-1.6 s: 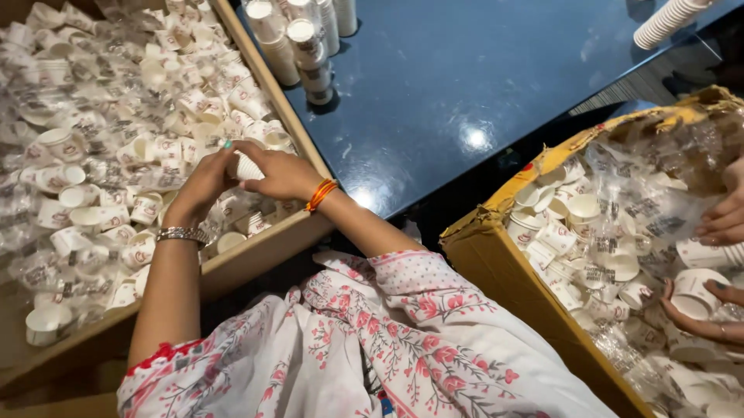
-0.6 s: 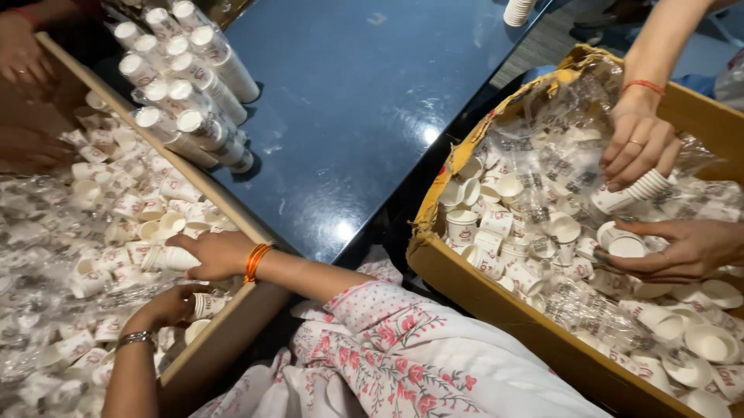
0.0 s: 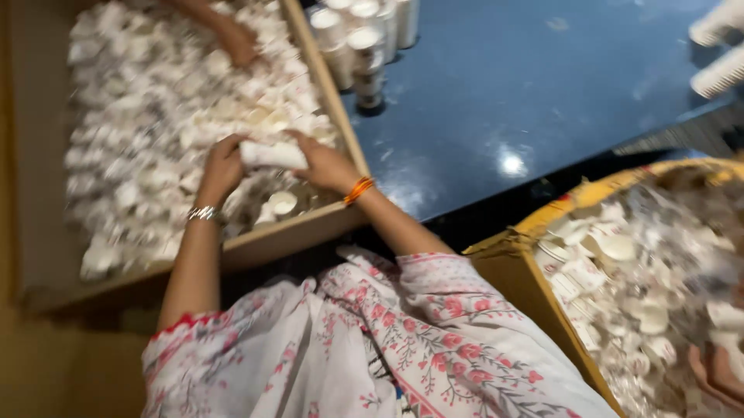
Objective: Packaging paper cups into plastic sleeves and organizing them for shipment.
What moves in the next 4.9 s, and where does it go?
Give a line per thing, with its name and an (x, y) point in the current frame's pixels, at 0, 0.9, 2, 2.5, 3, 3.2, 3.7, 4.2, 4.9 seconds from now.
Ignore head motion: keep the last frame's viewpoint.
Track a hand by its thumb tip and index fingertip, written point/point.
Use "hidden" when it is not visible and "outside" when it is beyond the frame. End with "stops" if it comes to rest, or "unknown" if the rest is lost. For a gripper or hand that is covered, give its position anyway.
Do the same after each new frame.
tall stack of white paper cups: (273, 154) (280, 115) (284, 158) (288, 136) (287, 129) (286, 125) (286, 131) (296, 161) (342, 105)
left hand: (250, 149)/(257, 144) (246, 132)/(251, 120) (273, 142)/(278, 143) (264, 110)/(303, 112) (316, 130)/(312, 132) (318, 137)/(311, 134) (271, 137)/(253, 122) (269, 150)/(277, 142) (262, 121)/(221, 86)
right hand: (293, 175)/(288, 129) (275, 133)/(276, 87) (277, 168)/(282, 144) (271, 166)/(267, 128) (277, 154)/(283, 122) (286, 152)/(288, 121) (285, 158)/(297, 130) (305, 183)/(311, 156) (324, 140)/(335, 103)

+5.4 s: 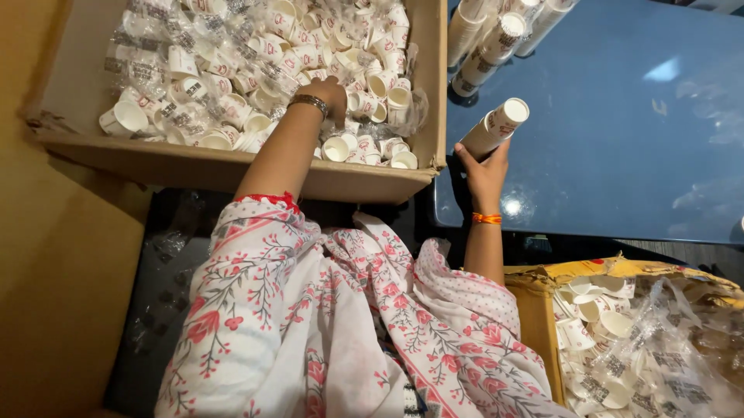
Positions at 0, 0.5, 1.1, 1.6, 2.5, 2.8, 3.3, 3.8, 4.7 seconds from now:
tall stack of white paper cups: (493, 130) (494, 131) (494, 131) (494, 131) (490, 118) (494, 113) stops
clear plastic sleeve: hidden hidden hidden hidden hidden hidden (388, 68) (371, 60) (382, 42)
left hand: (338, 128)/(343, 110) (336, 87)/(341, 74) (353, 104)/(355, 99) (369, 99)/(374, 87) (337, 62)/(348, 56) (348, 57)/(361, 53) (372, 64)/(379, 58) (350, 40)/(356, 7) (358, 11)/outside
right hand: (457, 146)/(495, 124) (381, 99)/(382, 92) (379, 118)/(383, 109) (380, 115)/(390, 76) (485, 104)/(509, 86) (487, 93)/(514, 84) (386, 86)/(390, 74) (363, 118)/(365, 97) (385, 79)/(388, 88)

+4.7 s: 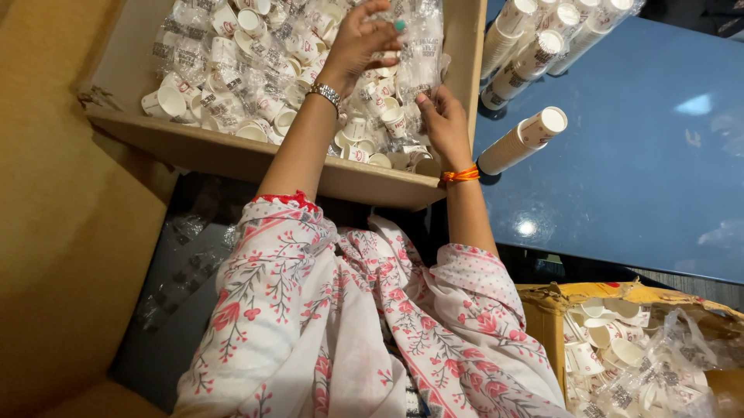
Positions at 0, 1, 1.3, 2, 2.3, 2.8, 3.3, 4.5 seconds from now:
tall stack of white paper cups: (521, 142) (521, 142) (521, 142) (521, 142) (521, 142) (521, 142) (521, 142) (391, 119)
clear plastic sleeve: (418, 60) (440, 69) (384, 75) (400, 129) (462, 197) (563, 117) (543, 93) (391, 110)
left hand: (399, 29)/(386, 7) (386, 7)/(427, 40) (393, 82)/(399, 80) (423, 80)/(421, 69) (463, 120)/(459, 127) (550, 82)/(554, 81) (526, 113)/(531, 91) (391, 19)/(389, 24)
right hand: (417, 97)/(418, 106) (427, 104)/(443, 75) (425, 109)/(438, 79) (443, 96)/(448, 86) (479, 126)/(494, 113) (592, 118)/(603, 116) (569, 120)/(577, 116) (414, 44)/(414, 34)

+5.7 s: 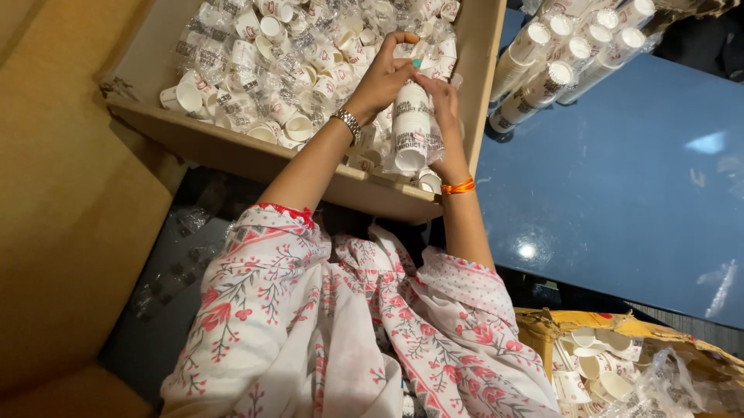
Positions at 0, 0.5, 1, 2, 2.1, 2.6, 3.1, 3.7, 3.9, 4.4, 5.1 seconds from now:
tall stack of white paper cups: (412, 122) (564, 145) (550, 128) stops
clear plastic sleeve: (414, 122) (569, 144) (555, 126) stops
short stack of white paper cups: hidden hidden hidden (428, 125) (429, 126) (434, 113) (418, 127) (439, 110) (434, 114) (425, 123) (428, 127)
left hand: (417, 66)/(417, 42) (411, 109)/(403, 107) (403, 130)/(405, 126) (385, 136)/(386, 133) (387, 129)/(386, 129) (430, 109)/(437, 89) (374, 133)/(372, 125) (441, 95)/(435, 108) (433, 82)/(429, 101) (386, 164)/(394, 162) (392, 137)/(391, 130)
right hand: (408, 117)/(420, 77) (520, 152)/(541, 147) (528, 148)/(540, 151) (415, 129)/(443, 95) (415, 130)/(442, 96) (422, 121)/(445, 87) (409, 139)/(422, 109) (424, 119)/(454, 81) (425, 124)/(443, 93) (416, 133)/(433, 104) (416, 139)/(431, 111)

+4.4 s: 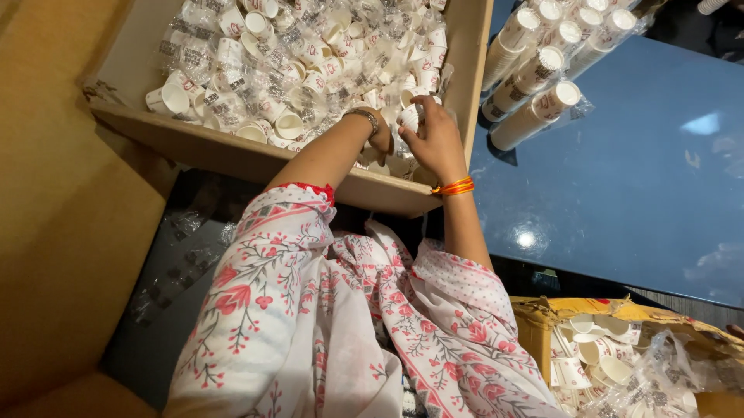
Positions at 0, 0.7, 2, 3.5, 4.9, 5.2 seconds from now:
short stack of white paper cups: (409, 120) (412, 124) (408, 138) (420, 117) (401, 131) (409, 119)
left hand: (374, 163)/(383, 161) (379, 136)/(378, 129) (383, 113)/(384, 106) (418, 106)/(414, 96) (356, 73)/(337, 72) (379, 47)/(372, 51)
right hand: (401, 130)/(416, 101) (401, 136)/(414, 108) (399, 154)/(408, 126) (406, 123)/(435, 90) (392, 140)/(404, 112) (399, 130)/(426, 91)

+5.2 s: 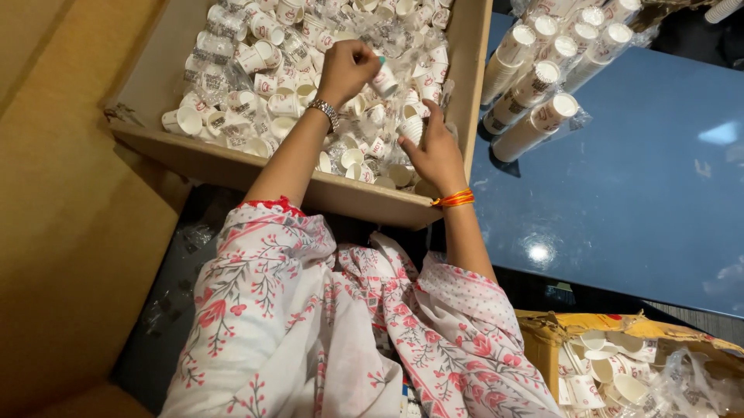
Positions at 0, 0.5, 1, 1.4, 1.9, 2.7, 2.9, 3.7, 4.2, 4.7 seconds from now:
short stack of white paper cups: (410, 129) (403, 130) (400, 127) (396, 133) (396, 135) (410, 136) (409, 136) (404, 136) stops
white paper cup: hidden hidden hidden hidden hidden hidden hidden (273, 58) (385, 97) (387, 91)
left hand: (380, 61)/(374, 64) (388, 72)/(387, 76) (327, 95)/(332, 79) (333, 110)/(333, 75) (355, 92)/(352, 86) (243, 41)/(231, 13) (201, 92)/(193, 88) (256, 75)/(253, 67) (400, 85)/(399, 85) (390, 60)/(402, 88)
right hand: (401, 139)/(426, 102) (400, 144)/(413, 108) (402, 144)/(409, 107) (398, 150)/(402, 114) (396, 153)/(403, 117) (402, 152)/(411, 110) (401, 154)/(408, 111) (396, 154)/(404, 113) (400, 144)/(423, 96) (398, 149)/(411, 97)

